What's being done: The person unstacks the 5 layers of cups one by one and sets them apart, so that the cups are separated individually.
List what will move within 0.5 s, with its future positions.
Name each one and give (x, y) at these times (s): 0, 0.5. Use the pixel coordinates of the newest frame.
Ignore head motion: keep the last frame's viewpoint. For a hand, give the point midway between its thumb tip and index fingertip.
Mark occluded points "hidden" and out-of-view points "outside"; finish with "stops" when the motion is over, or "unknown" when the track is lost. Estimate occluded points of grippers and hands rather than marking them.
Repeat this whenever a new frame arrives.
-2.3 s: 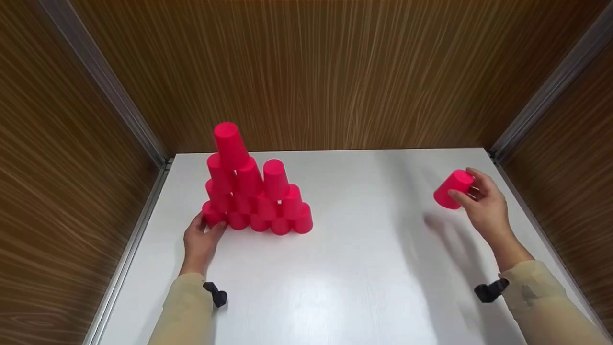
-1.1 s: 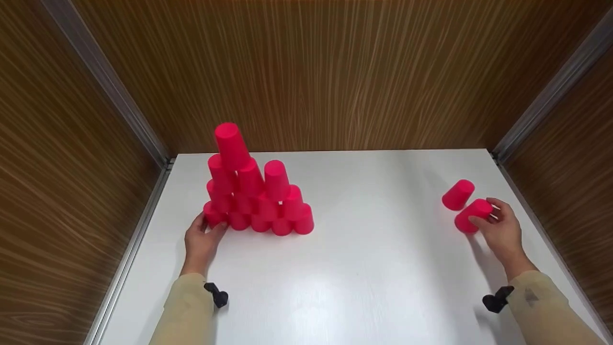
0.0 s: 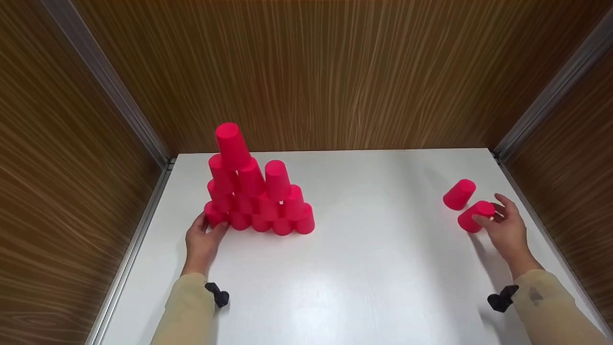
right hand: (488, 200) (468, 156)

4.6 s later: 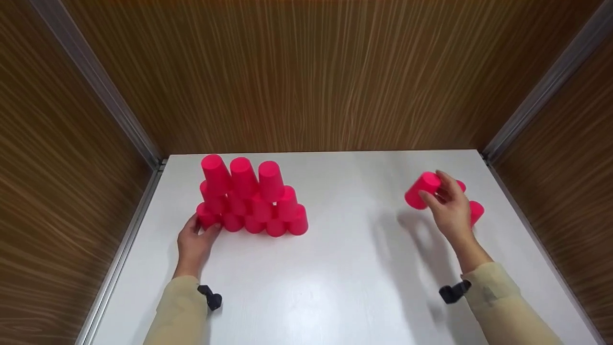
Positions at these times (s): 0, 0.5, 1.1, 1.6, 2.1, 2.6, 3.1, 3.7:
red plastic cup: (421, 190) (448, 215) (472, 237) (482, 238) stops
right hand: (434, 177) (461, 204) (484, 223) (495, 228) (498, 227) (495, 226) (499, 217) (442, 165)

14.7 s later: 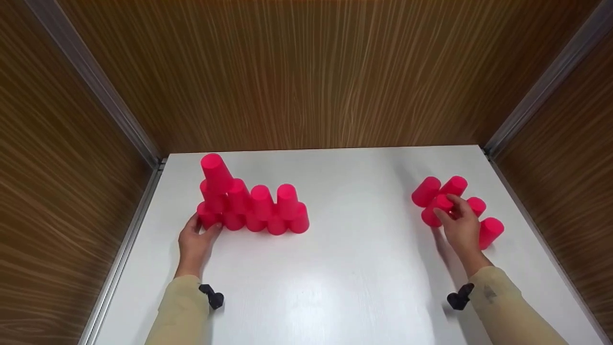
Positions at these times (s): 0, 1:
right hand: (446, 198) (446, 177)

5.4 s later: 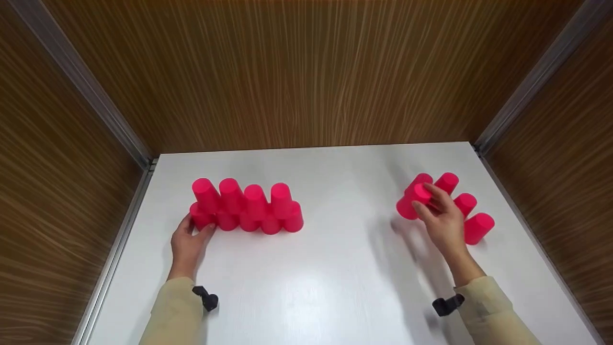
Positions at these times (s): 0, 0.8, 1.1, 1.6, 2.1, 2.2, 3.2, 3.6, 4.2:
red plastic cup: (413, 201) (439, 224) stops
right hand: (425, 190) (451, 211) (451, 214) (450, 216) (454, 214) (455, 211) (329, 176) (294, 183) (282, 190)

